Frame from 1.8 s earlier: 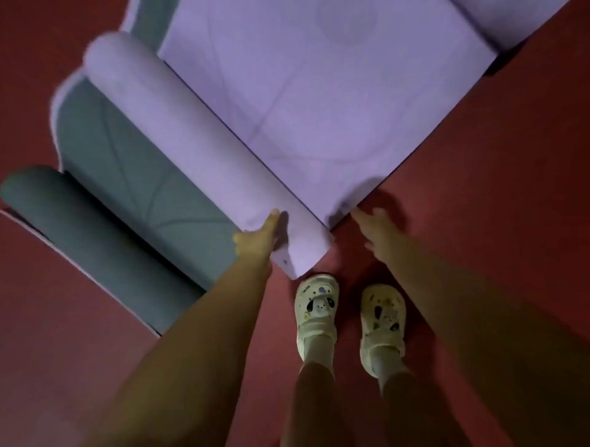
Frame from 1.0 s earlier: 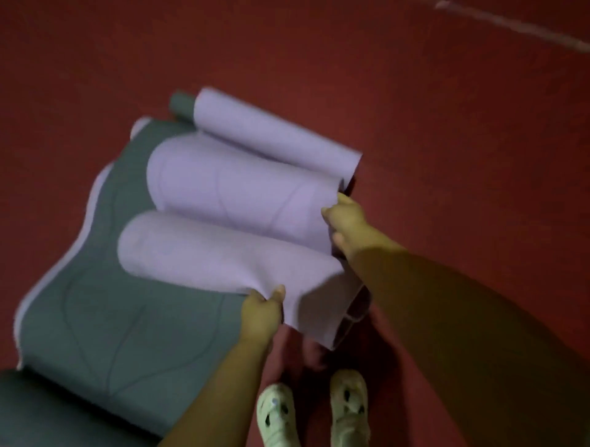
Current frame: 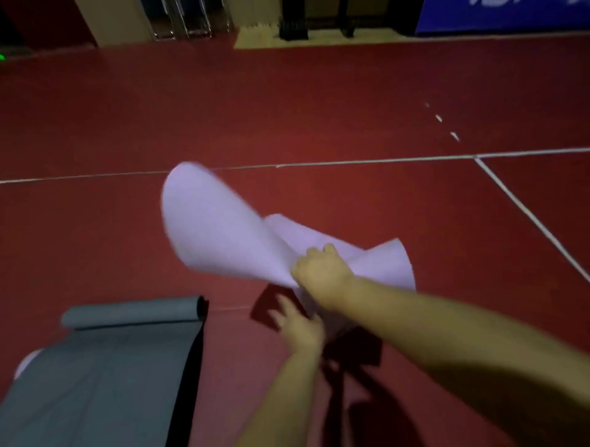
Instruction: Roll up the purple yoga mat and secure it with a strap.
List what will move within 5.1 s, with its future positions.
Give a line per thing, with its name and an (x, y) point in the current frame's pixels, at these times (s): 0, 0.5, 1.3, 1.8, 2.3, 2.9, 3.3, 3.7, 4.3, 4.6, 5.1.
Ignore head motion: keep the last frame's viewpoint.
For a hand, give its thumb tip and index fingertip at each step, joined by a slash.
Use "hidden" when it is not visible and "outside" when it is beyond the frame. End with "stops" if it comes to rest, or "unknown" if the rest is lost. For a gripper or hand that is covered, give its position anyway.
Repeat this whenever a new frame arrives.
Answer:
purple yoga mat: (277, 251) outside outside outside outside outside hidden hidden outside outside outside
left hand: (322, 309)/(290, 293) outside outside outside outside outside unknown
right hand: (320, 295)/(311, 286) outside outside outside outside outside unknown

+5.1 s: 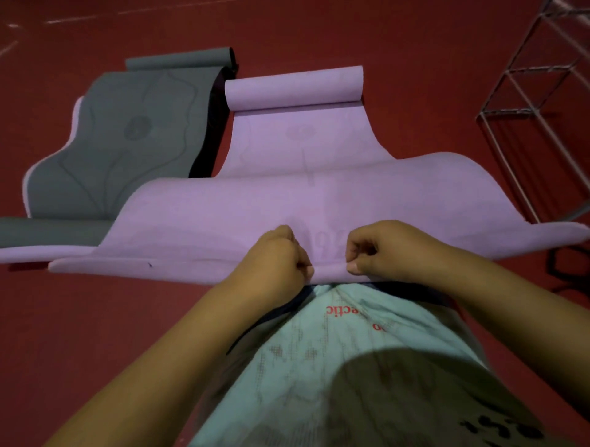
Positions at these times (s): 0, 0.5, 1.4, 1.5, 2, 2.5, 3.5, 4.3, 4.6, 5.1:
purple yoga mat: (309, 194) (311, 192) (312, 184) (311, 185) (318, 185) (315, 205) (318, 199) (317, 188) (314, 186) (316, 183)
left hand: (313, 263)/(314, 259) (319, 285)/(307, 264) (308, 261)/(298, 249) (301, 277)/(293, 252) (300, 270)/(309, 256) (305, 303)/(302, 289) (309, 283)/(310, 268) (289, 257)/(300, 243) (291, 251)/(301, 241) (275, 280)/(270, 254)
right hand: (346, 266)/(348, 261) (348, 259)/(353, 254) (367, 249)/(357, 231) (367, 248)/(359, 232) (398, 263)/(386, 256) (380, 284)/(367, 274) (360, 277)/(348, 248) (362, 245)/(361, 235) (368, 278)/(365, 247) (360, 244)/(350, 220)

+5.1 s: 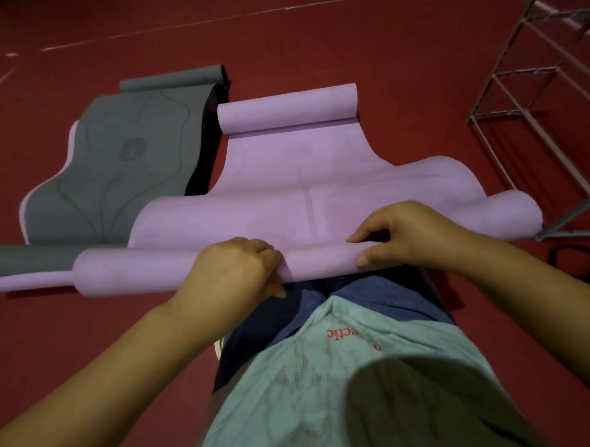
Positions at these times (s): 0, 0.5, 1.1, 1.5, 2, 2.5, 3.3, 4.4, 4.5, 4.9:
purple yoga mat: (307, 203) (303, 196) (302, 185) (302, 180) (300, 181) (296, 174) (304, 179) (305, 210) (304, 209) (308, 203)
left hand: (271, 304)/(265, 277) (278, 252)/(284, 237) (277, 225)/(277, 221) (277, 242)/(278, 222) (277, 223)/(282, 215) (275, 231)/(259, 213) (259, 244)/(257, 218) (271, 275)/(275, 262) (279, 274)/(275, 253) (261, 311)/(256, 263)
right hand: (354, 263)/(344, 238) (364, 269)/(358, 235) (352, 238)/(339, 215) (352, 223)/(337, 211) (362, 242)/(352, 205) (345, 207)/(336, 183) (369, 246)/(379, 205) (338, 268)/(322, 222) (338, 265)/(323, 222) (340, 252)/(328, 225)

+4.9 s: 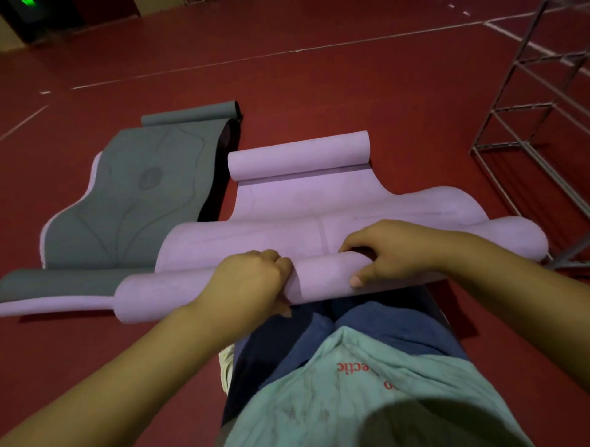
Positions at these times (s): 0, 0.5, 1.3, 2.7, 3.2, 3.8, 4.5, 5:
purple yoga mat: (318, 235) (317, 234) (312, 218) (310, 206) (325, 263) (320, 262) (321, 254) (322, 247)
left hand: (272, 341)/(267, 292) (290, 282)/(286, 262) (290, 265)/(285, 242) (276, 244)/(274, 220) (277, 350)/(279, 310) (276, 317)/(288, 302) (293, 322)/(290, 281) (300, 293)/(296, 267)
right hand: (349, 283)/(337, 256) (359, 286)/(343, 237) (352, 247)/(336, 226) (358, 235)/(349, 202) (385, 341)/(376, 300) (369, 320)/(333, 250) (356, 300)/(334, 263) (359, 301)/(340, 248)

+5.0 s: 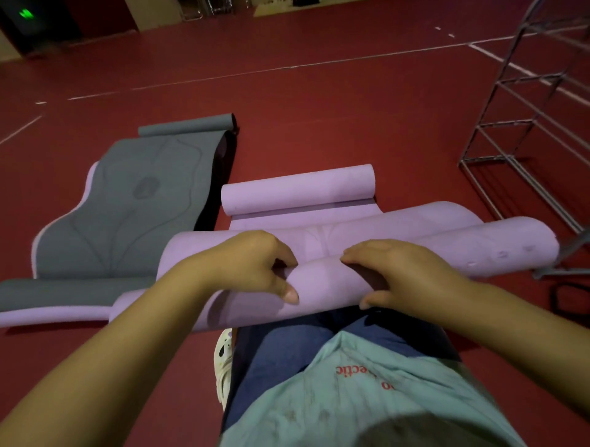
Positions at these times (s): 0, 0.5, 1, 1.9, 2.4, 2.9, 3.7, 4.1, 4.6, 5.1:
purple yoga mat: (320, 253) (318, 247) (322, 238) (316, 231) (317, 222) (317, 217) (326, 275) (321, 274) (325, 263) (318, 258)
left hand: (300, 297)/(295, 273) (294, 272)/(298, 258) (305, 279)/(301, 244) (292, 266)/(294, 221) (291, 238)/(295, 216) (290, 250)/(292, 210) (280, 313)/(291, 289) (279, 307)/(288, 289) (292, 300)/(296, 256) (294, 272)/(293, 248)
right hand: (356, 305)/(337, 255) (355, 276)/(336, 245) (349, 259)/(333, 227) (347, 245)/(332, 221) (357, 260)/(348, 211) (358, 249)/(348, 212) (368, 324)/(346, 271) (362, 315)/(330, 258) (358, 285)/(331, 249) (349, 277)/(330, 236)

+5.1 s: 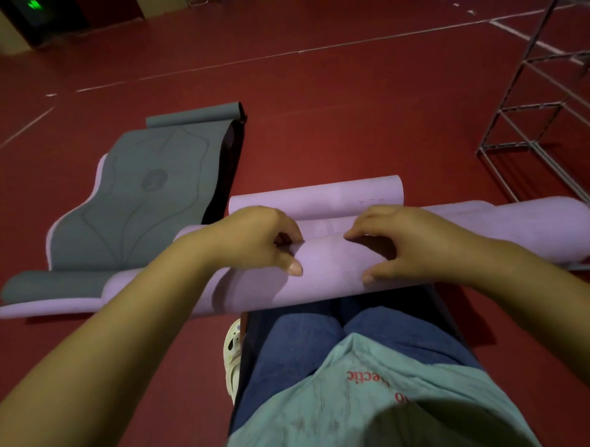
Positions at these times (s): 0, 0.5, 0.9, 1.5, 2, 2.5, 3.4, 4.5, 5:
purple yoga mat: (327, 256) (327, 241) (327, 236) (328, 222) (327, 219) (340, 257) (327, 261) (328, 239) (329, 229)
left hand: (302, 272)/(301, 245) (300, 260)/(297, 231) (303, 258)/(290, 232) (307, 239)/(299, 211) (301, 249)/(296, 201) (309, 300)/(304, 245) (302, 274)/(309, 249) (300, 243)/(298, 218) (303, 268)/(297, 204)
right hand: (360, 277)/(340, 233) (357, 248)/(340, 221) (352, 233)/(344, 209) (348, 245)/(335, 196) (348, 246)/(336, 197) (375, 300)/(351, 235) (356, 272)/(338, 230) (352, 238)/(348, 216) (346, 207)/(338, 199)

